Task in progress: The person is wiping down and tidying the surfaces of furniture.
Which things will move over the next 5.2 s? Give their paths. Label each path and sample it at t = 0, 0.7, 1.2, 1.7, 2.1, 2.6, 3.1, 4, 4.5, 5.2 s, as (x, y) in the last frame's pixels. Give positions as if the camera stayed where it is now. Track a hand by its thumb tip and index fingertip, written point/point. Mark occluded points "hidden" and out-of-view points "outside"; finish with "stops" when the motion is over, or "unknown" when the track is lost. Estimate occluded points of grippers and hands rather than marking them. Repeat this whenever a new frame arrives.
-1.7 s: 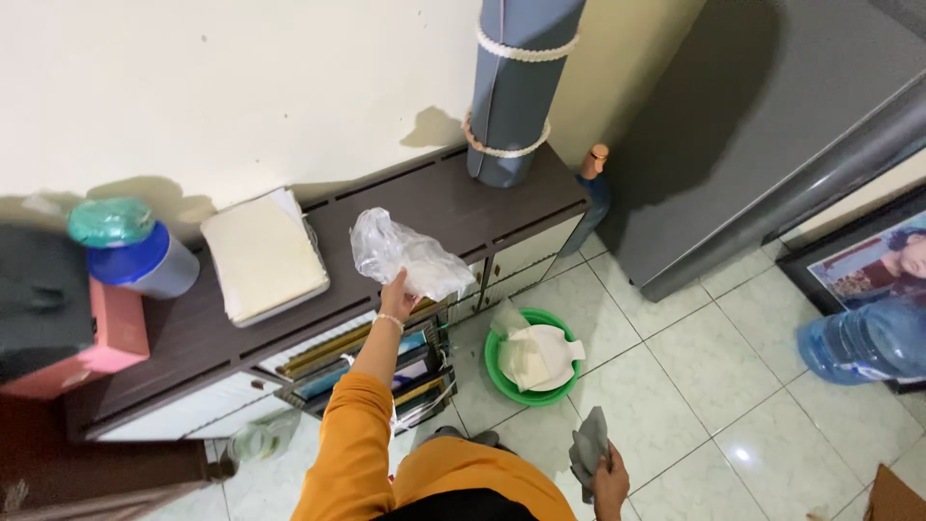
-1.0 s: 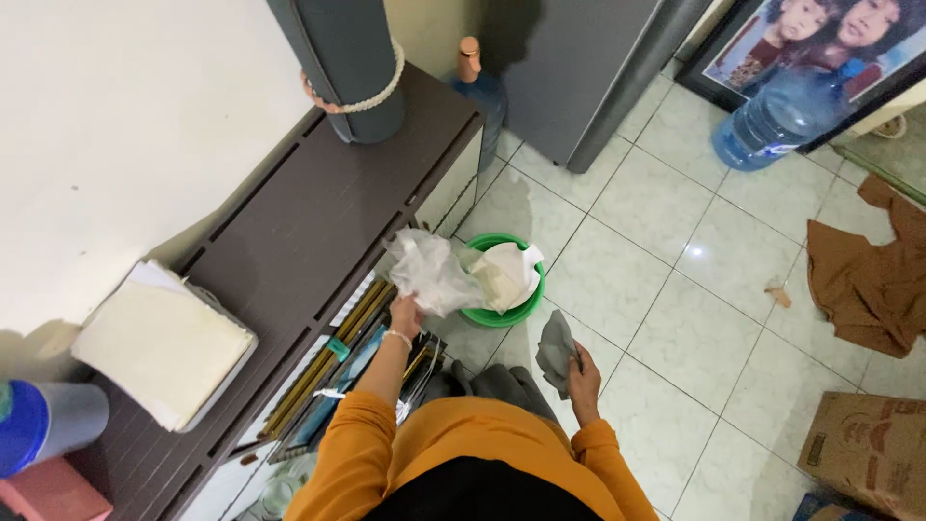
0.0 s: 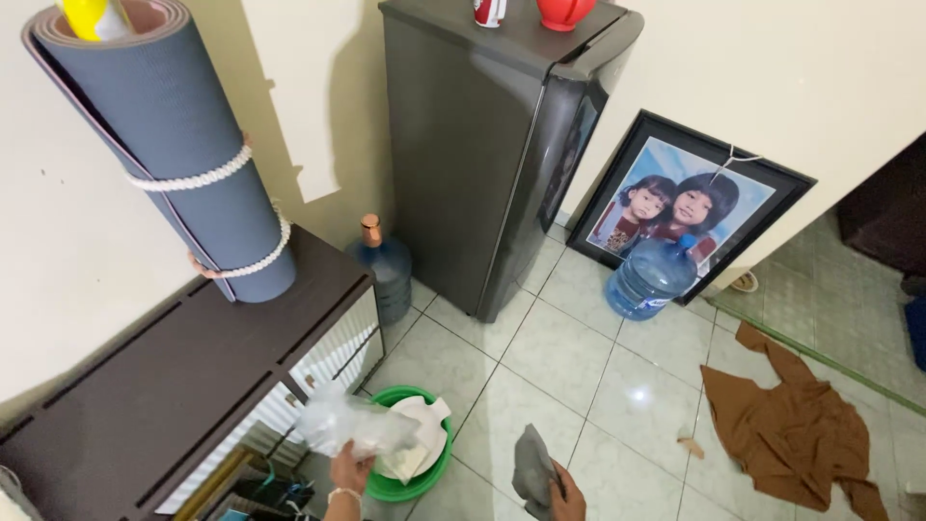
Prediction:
clear plastic bag: (352, 426) (187, 432) (179, 420) (172, 409) stops
gray cleaning cloth: (532, 469) (549, 432) (538, 393) (565, 341) (574, 278) (565, 177) (588, 87) outside (546, 15) (540, 15)
red and white mug: (489, 12) (489, 12) (489, 12) (489, 12) (489, 12) (489, 12) (489, 12) outside stops
left hand: (349, 430)/(354, 427) (212, 421)/(219, 411) unknown
right hand: (551, 479)/(551, 458) (565, 436)/(562, 420) (551, 396)/(548, 382) (578, 343)/(574, 330) (586, 277)/(582, 268) (579, 190)/(574, 177) (596, 99)/(596, 83) outside (545, 35)/(530, 24) (540, 34)/(524, 23)

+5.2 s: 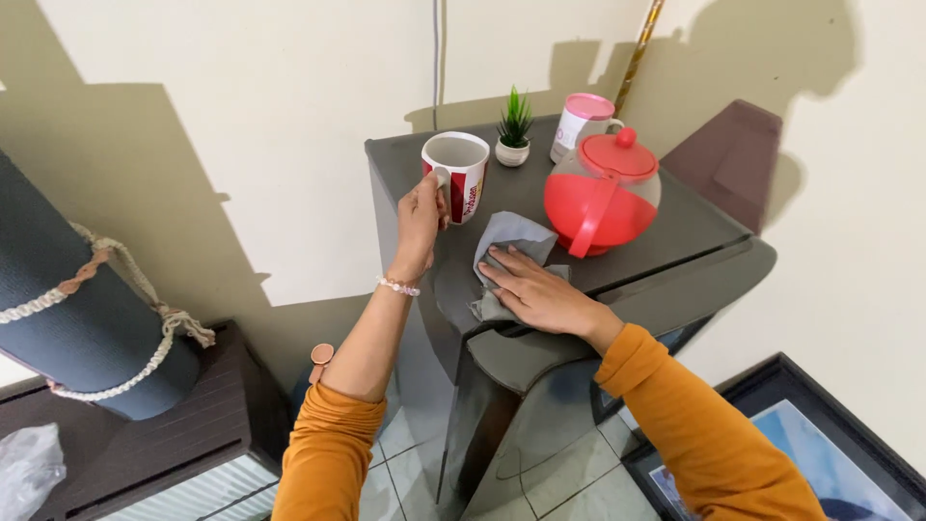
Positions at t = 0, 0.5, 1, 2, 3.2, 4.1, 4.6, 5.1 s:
gray cleaning cloth: (514, 263) (498, 248) (491, 245) (469, 206) (442, 227) (479, 307) (490, 253) (471, 267)
red and white mug: (456, 177) (436, 162) (438, 153) (426, 141) (445, 141) (451, 161) (450, 155) (445, 155)
left hand: (429, 174)/(437, 204) (406, 156)/(412, 186) (401, 146)/(405, 177) (384, 133)/(386, 167) (410, 138)/(415, 170) (427, 156)/(429, 186) (421, 154)/(441, 174) (417, 151)/(425, 169)
right hand: (498, 294)/(483, 266) (478, 274)/(479, 238) (466, 251)/(477, 222) (449, 199)/(456, 183) (427, 239)/(416, 217) (472, 322)/(460, 290) (474, 255)/(476, 232) (455, 285)/(454, 258)

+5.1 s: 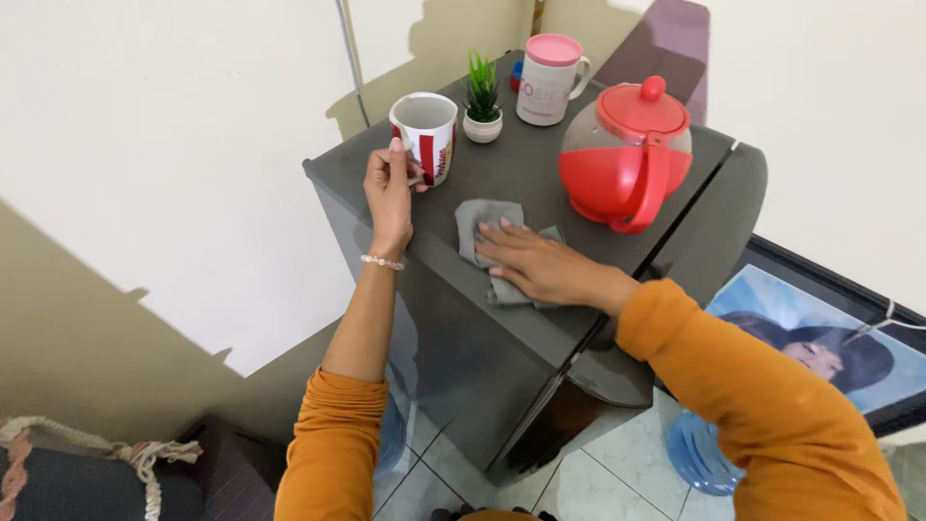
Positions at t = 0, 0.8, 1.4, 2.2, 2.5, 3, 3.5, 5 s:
gray cleaning cloth: (503, 249) (544, 278) (549, 292) (537, 274) (542, 279) (554, 277) (613, 187) (651, 168)
red teapot: (625, 156) (625, 156) (625, 156) (620, 146) (618, 148) (657, 118) (635, 150) (578, 204)
left hand: (392, 144)/(405, 161) (387, 151)/(386, 152) (589, 194)/(579, 170) (613, 134)/(615, 168) (593, 134)/(593, 166) (609, 108)/(609, 154) (583, 145)/(582, 188) (530, 224)/(536, 258)
right hand: (496, 274)/(479, 246) (538, 295)/(521, 263) (533, 297)/(519, 272) (542, 298)/(510, 278) (538, 299)/(516, 276) (540, 284)/(521, 270) (605, 189)/(590, 172) (649, 174)/(625, 161)

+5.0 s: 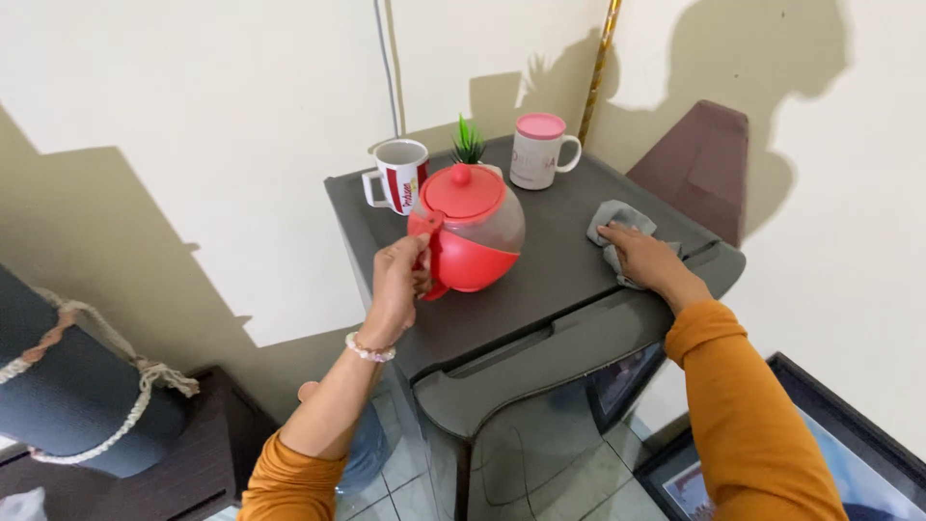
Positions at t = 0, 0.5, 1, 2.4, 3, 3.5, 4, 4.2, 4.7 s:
gray cleaning cloth: (625, 240) (627, 224) (641, 219) (592, 194) (640, 193) (638, 179) (633, 207) (631, 189) (638, 186)
red teapot: (466, 229) (482, 208) (502, 193) (520, 185) stops
left hand: (420, 234)/(418, 263) (439, 217)/(440, 246) (465, 204)/(471, 233) (511, 190)/(521, 216) (515, 206)/(500, 200) (670, 280)/(644, 238) (678, 279)/(622, 232) (658, 275)/(600, 233) (661, 284)/(596, 245)
right hand: (620, 245)/(601, 228) (624, 236)/(598, 222) (626, 242)/(599, 227) (575, 205)/(555, 189) (620, 213)/(598, 193) (615, 190)/(597, 176) (612, 219)/(587, 205) (605, 212)/(584, 195) (609, 190)/(592, 173)

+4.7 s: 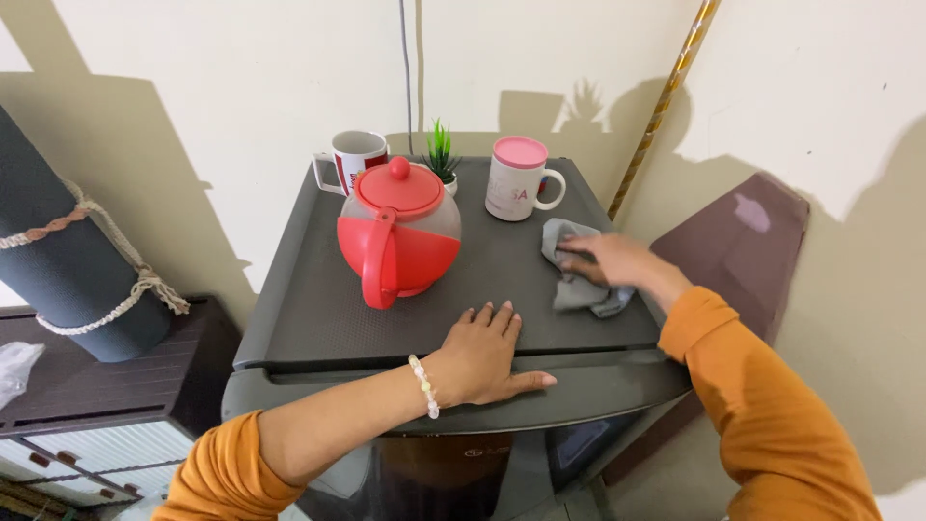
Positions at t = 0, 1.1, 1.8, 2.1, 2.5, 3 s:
gray cleaning cloth: (583, 265) (572, 275) (572, 275) (580, 265) (553, 245) (559, 279)
right hand: (567, 259)/(561, 234) (529, 202)/(540, 202) (528, 265)/(539, 229) (548, 279)/(548, 248) (525, 264)/(519, 236) (549, 296)/(529, 267)

